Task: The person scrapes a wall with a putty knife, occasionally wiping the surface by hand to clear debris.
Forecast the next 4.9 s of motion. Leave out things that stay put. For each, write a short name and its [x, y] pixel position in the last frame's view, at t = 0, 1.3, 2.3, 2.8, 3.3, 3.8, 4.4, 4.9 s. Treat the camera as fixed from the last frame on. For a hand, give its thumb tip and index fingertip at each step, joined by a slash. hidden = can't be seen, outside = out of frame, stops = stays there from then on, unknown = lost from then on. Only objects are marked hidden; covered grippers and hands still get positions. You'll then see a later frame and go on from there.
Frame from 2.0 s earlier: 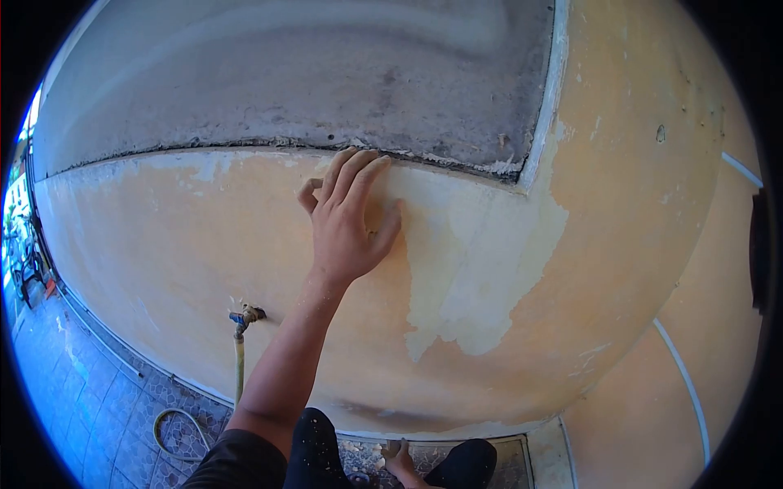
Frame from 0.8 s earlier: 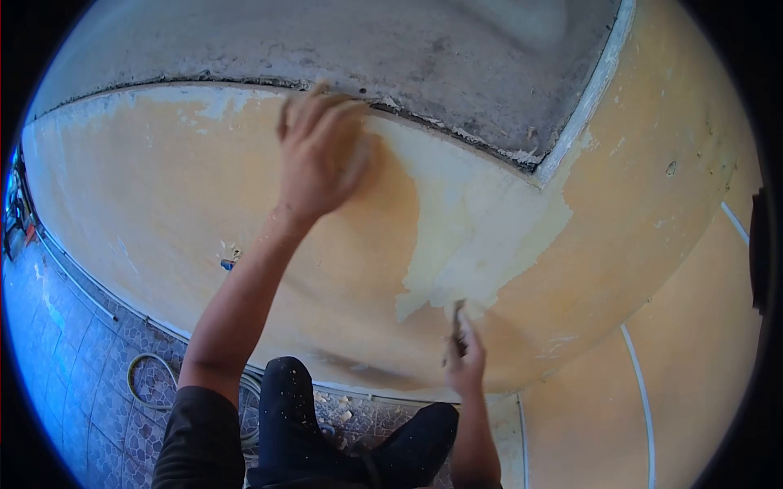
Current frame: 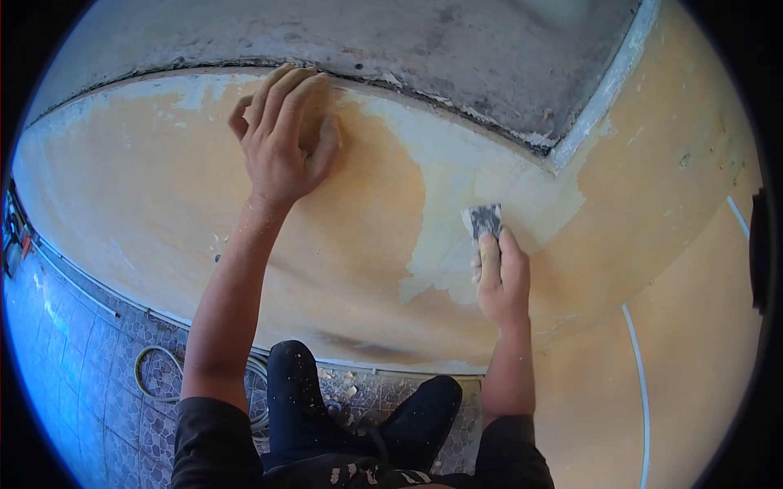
metal putty knife: [486, 227] [451, 159] [456, 164] [440, 155] [440, 156] [426, 139] [419, 135] [417, 142]
right hand: [485, 234]/[484, 247] [451, 187]/[428, 152] [442, 188]/[423, 152] [437, 185]/[418, 148] [430, 181]/[416, 143] [422, 172]/[407, 135] [414, 169]/[400, 130] [401, 162]/[393, 125]

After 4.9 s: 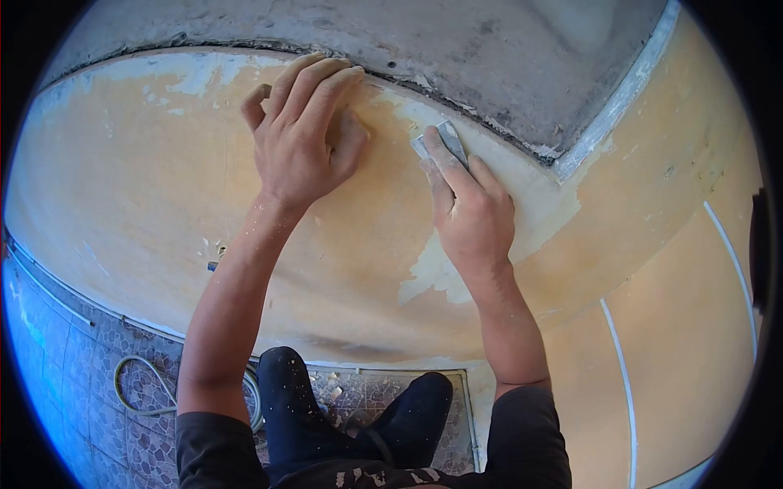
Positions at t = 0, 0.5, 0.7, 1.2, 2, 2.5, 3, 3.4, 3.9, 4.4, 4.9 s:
metal putty knife: [447, 149] [426, 112] [433, 166] [457, 218] [456, 223] [458, 209] [462, 219] [458, 209] [455, 195] [454, 185] [447, 181]
right hand: [428, 168]/[425, 130] [416, 144]/[413, 107] [426, 181]/[422, 146] [452, 232]/[450, 209] [446, 227]/[445, 204] [451, 220]/[451, 195] [453, 224]/[453, 199] [447, 218]/[447, 193] [444, 205]/[444, 179] [445, 199]/[445, 172] [440, 197]/[438, 173]

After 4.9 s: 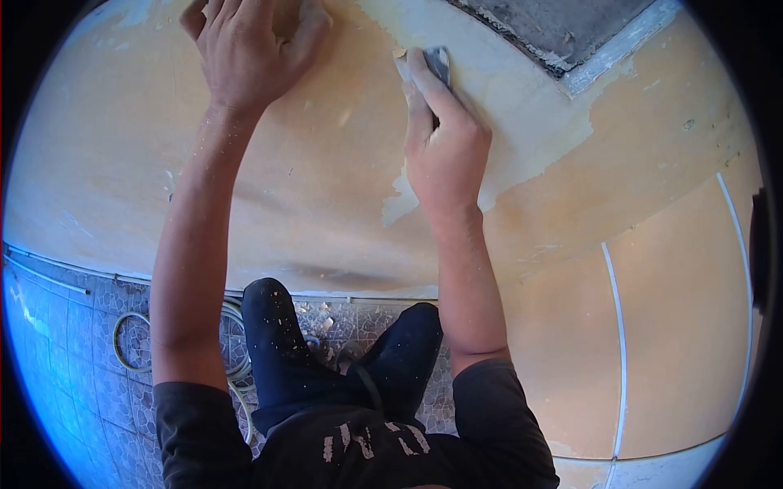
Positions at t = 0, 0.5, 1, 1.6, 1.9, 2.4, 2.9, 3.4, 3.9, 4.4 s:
metal putty knife: [428, 77] [422, 165] [426, 171] [427, 153] [427, 139] [435, 160] [433, 133] [433, 136] [429, 109] [430, 96]
right hand: [419, 96]/[416, 67] [412, 176]/[414, 152] [416, 179]/[418, 153] [418, 166]/[420, 139] [418, 155]/[420, 127] [424, 162]/[426, 136] [423, 151]/[423, 124] [421, 144]/[421, 116] [416, 125]/[413, 93] [417, 113]/[416, 79]

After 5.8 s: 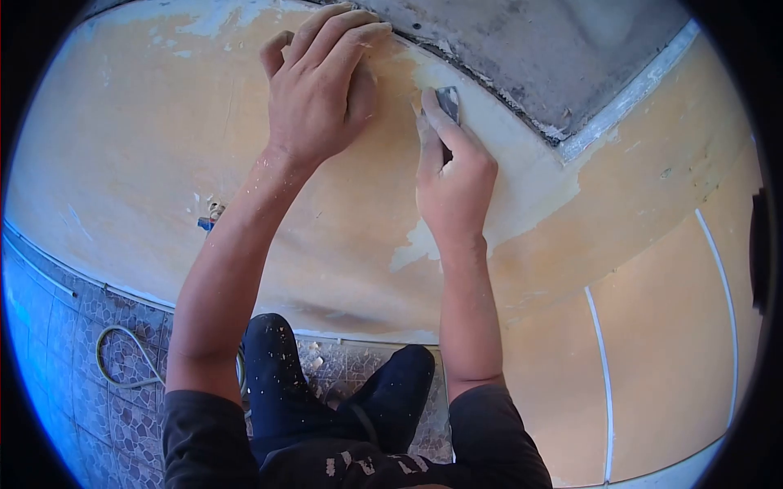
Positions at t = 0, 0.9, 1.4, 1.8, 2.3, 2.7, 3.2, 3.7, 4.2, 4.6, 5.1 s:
metal putty knife: [443, 112] [428, 86] [418, 84] [351, 357] [338, 363] [342, 360] [337, 361] [332, 360] [356, 322] [402, 261] [397, 268]
left hand: [353, 68]/[386, 30] [345, 59]/[380, 24] [357, 35]/outside [402, 76]/[391, 11] [397, 261]/[423, 228] [397, 220]/[422, 179] [399, 222]/[437, 194] [423, 186]/[464, 136] [442, 84]/[476, 41] [427, 79]/[450, 52] [422, 74]/[434, 50]
right hand: [432, 134]/[432, 106] [419, 111]/[411, 81] [407, 119]/[399, 86] [339, 344]/[344, 330] [333, 357]/[339, 351] [338, 357]/[344, 352] [339, 351]/[334, 344] [335, 353]/[331, 345] [355, 324]/[355, 321] [399, 263]/[385, 281] [395, 268]/[378, 286]

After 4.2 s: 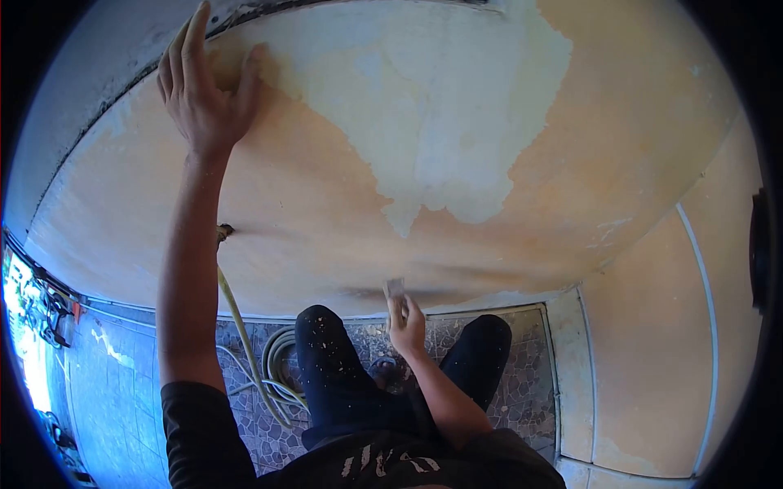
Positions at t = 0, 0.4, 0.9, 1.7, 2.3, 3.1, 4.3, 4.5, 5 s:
metal putty knife: [396, 298] [404, 222] [406, 230] [405, 223] [410, 222] [407, 215] [397, 219] stops
left hand: [258, 40]/[210, 2] [246, 47]/[226, 19] [242, 47]/[224, 27] [245, 47]/[227, 30] [245, 50]/[231, 28] stops
right hand: [393, 301]/[396, 297] [399, 225]/[392, 249] [399, 231]/[393, 256] [395, 222]/[392, 245] [403, 236]/[406, 211] [395, 230]/[394, 204] [385, 237]/[382, 210] stops

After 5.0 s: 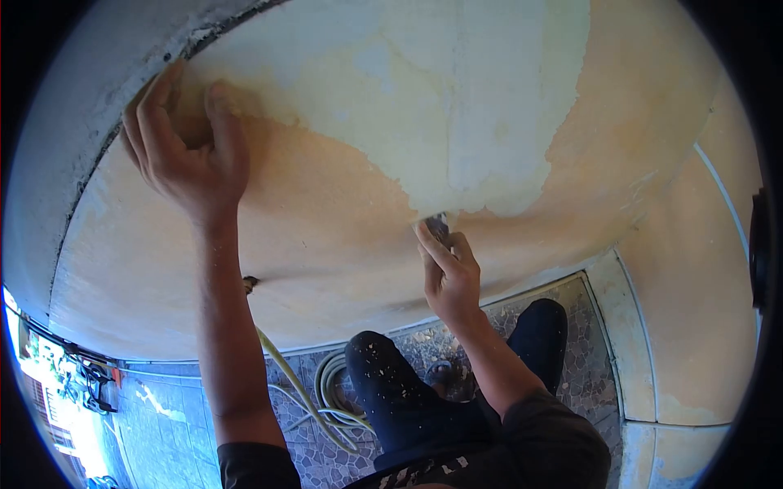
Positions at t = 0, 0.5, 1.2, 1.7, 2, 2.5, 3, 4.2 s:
metal putty knife: [437, 232] [435, 232] [431, 229] [428, 226] [420, 214] [426, 222] [426, 220] [420, 200]
right hand: [424, 250]/[419, 225] [432, 242]/[430, 244] [421, 234]/[421, 250] [420, 234]/[419, 249] [416, 225]/[412, 233] [415, 225]/[414, 234] [414, 223]/[412, 228] [411, 210]/[416, 218]

